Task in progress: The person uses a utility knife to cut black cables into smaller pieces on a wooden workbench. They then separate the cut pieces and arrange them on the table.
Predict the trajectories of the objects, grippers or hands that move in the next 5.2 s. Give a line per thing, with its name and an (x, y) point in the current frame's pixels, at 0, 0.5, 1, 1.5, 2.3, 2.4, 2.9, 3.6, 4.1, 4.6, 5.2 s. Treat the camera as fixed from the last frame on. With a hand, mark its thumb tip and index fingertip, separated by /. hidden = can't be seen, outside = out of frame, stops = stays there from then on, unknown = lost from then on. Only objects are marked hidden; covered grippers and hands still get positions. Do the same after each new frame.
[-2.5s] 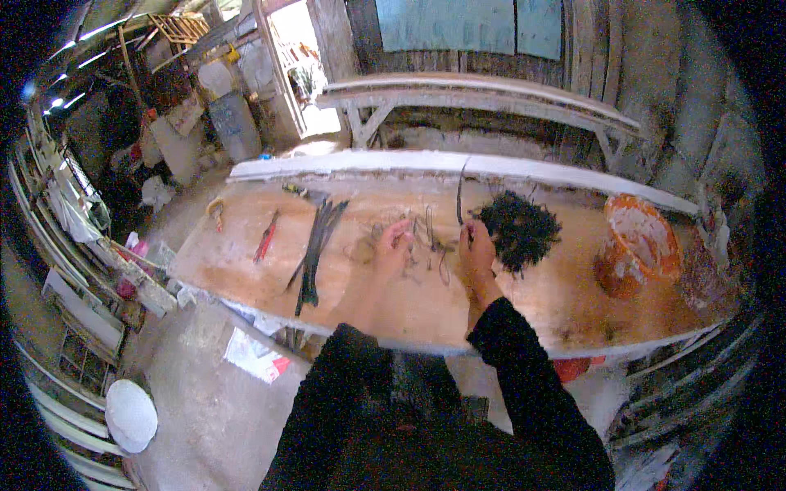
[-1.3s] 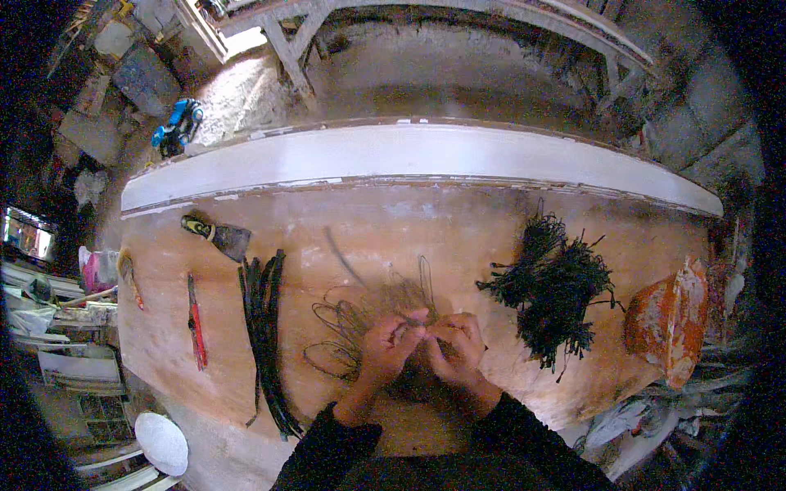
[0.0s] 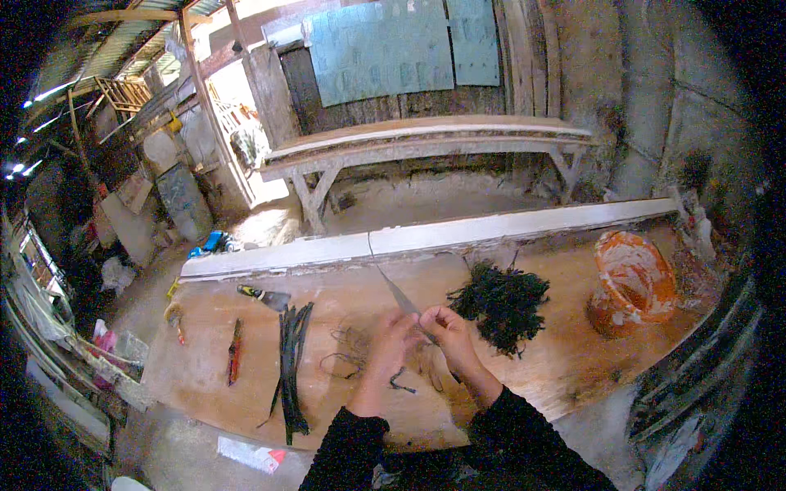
black plastic strip: (418, 319) (429, 338) (425, 334) (427, 327) (424, 334) (423, 332) (428, 330) (429, 332) (428, 332) (313, 331) (401, 327)
left hand: (413, 316)/(412, 314) (427, 338)/(421, 341) (422, 330)/(415, 333) (421, 328)/(419, 332) (415, 323)/(419, 330) (412, 320)/(418, 327) (430, 333)/(429, 332) (427, 338)/(428, 335) (430, 337)/(435, 334) (296, 328)/(308, 321) (403, 324)/(407, 325)
right hand: (424, 318)/(424, 321) (434, 334)/(433, 335) (429, 329)/(430, 334) (433, 330)/(435, 333) (435, 335)/(435, 336) (434, 335)/(434, 337) (438, 331)/(437, 332) (434, 339)/(438, 337) (434, 341)/(442, 340) (430, 349)/(435, 350) (435, 343)/(438, 342)

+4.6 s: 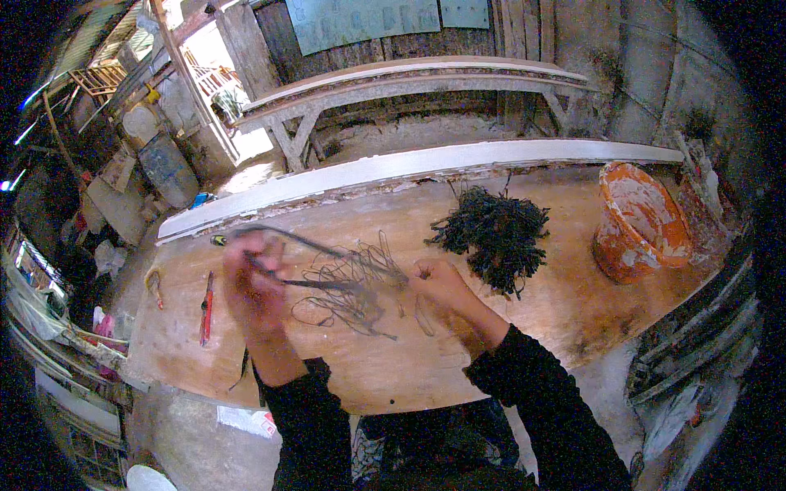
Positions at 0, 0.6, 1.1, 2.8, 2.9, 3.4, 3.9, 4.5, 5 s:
black plastic strip: (255, 260) (372, 258) (402, 266) (250, 288) (303, 268) (391, 268) (400, 275) (386, 263) (176, 272)
thin black plastic strand: (407, 277) (405, 284) (411, 303) stops
narrow black plastic strip: hidden hidden hidden (420, 286) (416, 283) (408, 306) stops
left hand: (235, 257)/(250, 248) (374, 254)/(379, 256) (403, 274)/(405, 270) (244, 269)/(248, 261) (297, 255)/(300, 250) (389, 273)/(387, 273) (395, 279)/(393, 281) (378, 271)/(383, 269) (170, 270)/(176, 265)
right hand: (410, 286)/(416, 287) (416, 279)/(420, 278) (411, 271)/(408, 270) (416, 283)/(425, 286) (416, 282)/(423, 284) (405, 272)/(402, 273) (404, 282)/(408, 282) (413, 285)/(420, 285) (416, 291)/(422, 289)

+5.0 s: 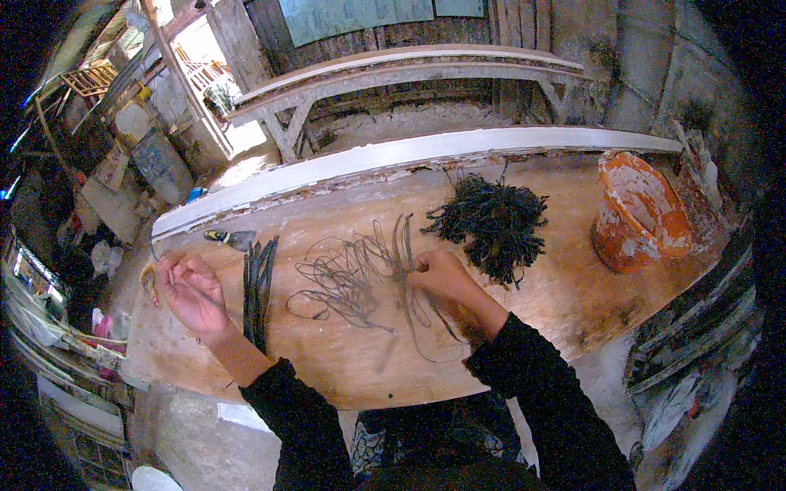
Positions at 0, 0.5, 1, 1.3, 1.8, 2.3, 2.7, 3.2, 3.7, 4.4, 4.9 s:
black plastic strip: (165, 273) (375, 254) (380, 251) (371, 250) (374, 259) (408, 216) (402, 203) (404, 223) (404, 229) (367, 228) (355, 238)
left hand: (159, 270)/(164, 265) (367, 261)/(368, 254) (349, 251)/(353, 246) (336, 248)/(343, 244) (327, 248)/(334, 240) (345, 256)/(349, 249) (383, 258)/(387, 258) (394, 263)/(397, 259) (395, 264)/(398, 258) (383, 256)/(386, 259) (384, 256)/(384, 260)
right hand: (411, 282)/(417, 280) (427, 229)/(414, 235) (409, 257)/(409, 240) (403, 257)/(396, 251) (406, 269)/(404, 275) (490, 200)/(476, 185) (427, 237)/(429, 236) (405, 266)/(407, 262) (406, 267)/(408, 263) (400, 276)/(405, 273) (406, 271)/(407, 267)

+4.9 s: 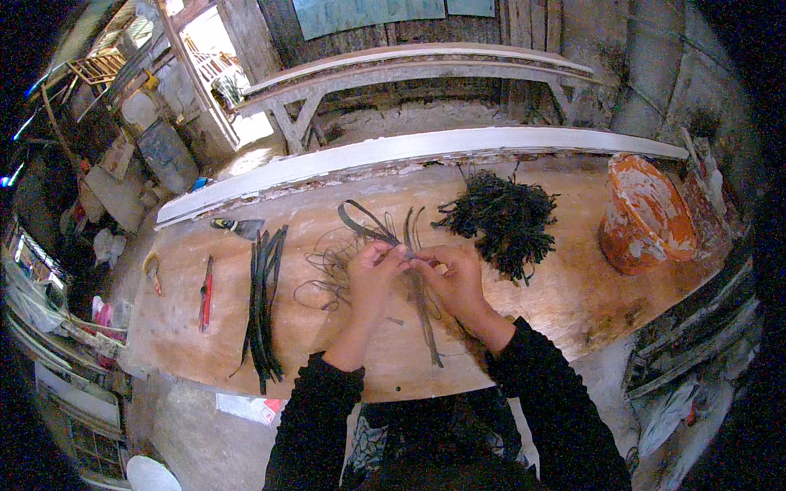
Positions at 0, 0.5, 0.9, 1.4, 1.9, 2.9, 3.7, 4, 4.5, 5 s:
black plastic strip: (372, 227) (366, 229) (365, 234) (380, 221) (414, 216) (444, 229) (419, 252) stops
left hand: (401, 247)/(400, 250) (400, 245)/(399, 250) (396, 246)/(399, 247) (400, 248)/(396, 250) (405, 252)/(406, 248) (409, 256)/(400, 240) (417, 262)/(395, 243) (413, 259)/(395, 245) (412, 258)/(390, 233) (412, 261)/(387, 234)

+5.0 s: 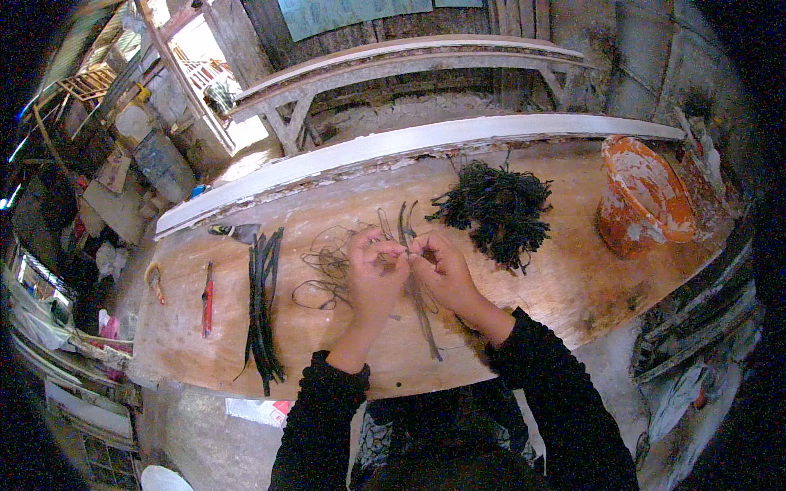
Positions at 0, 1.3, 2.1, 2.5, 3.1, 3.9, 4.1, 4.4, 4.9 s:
black plastic strip: (408, 252) (404, 256) (413, 252) (428, 247) (397, 243) (419, 235) (389, 246) (386, 252) (436, 248)
left hand: (404, 256)/(378, 231) (396, 250)/(397, 248) (411, 257)/(408, 247) (400, 250)/(400, 248) (369, 241)/(363, 232) (392, 254)/(386, 248) (361, 239)/(358, 237) (367, 240)/(366, 235) (421, 284)/(415, 276)
right hand: (414, 257)/(414, 251) (411, 258)/(424, 254) (436, 230)/(438, 220) (411, 252)/(413, 235) (435, 240)/(423, 231) (440, 230)/(443, 218) (421, 258)/(419, 254) (414, 277)/(412, 273) (449, 230)/(446, 221)

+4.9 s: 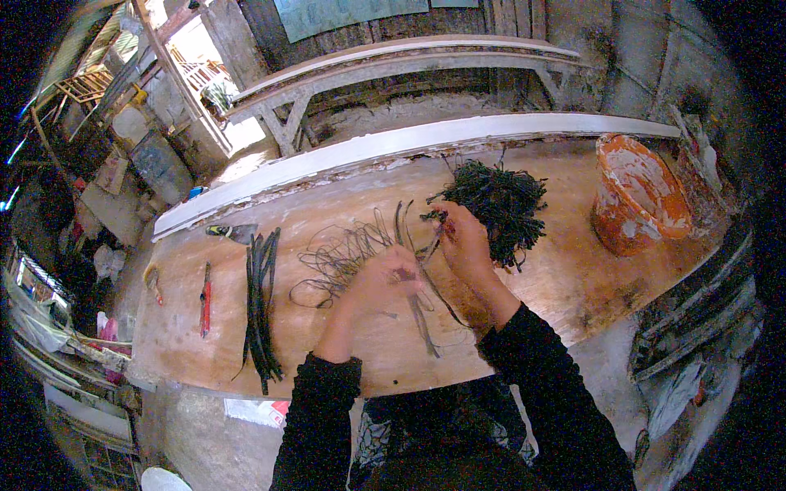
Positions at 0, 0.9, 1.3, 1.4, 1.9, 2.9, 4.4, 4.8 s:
black plastic strip: (430, 247) (403, 247) (420, 240) (407, 233) (400, 250) (384, 249) (399, 252) (436, 245)
left hand: (416, 282)/(410, 274) (392, 254)/(393, 250) (396, 257)/(392, 253) (376, 245)/(373, 241) (376, 245)/(377, 241) (364, 241)/(365, 240) (385, 248)/(384, 247) (441, 286)/(436, 286)
right hand: (443, 228)/(440, 219) (413, 253)/(416, 252) (438, 222)/(440, 218) (430, 231)/(434, 226) (415, 264)/(421, 262) (415, 275)/(413, 272) (415, 254)/(422, 254) (435, 223)/(438, 220)

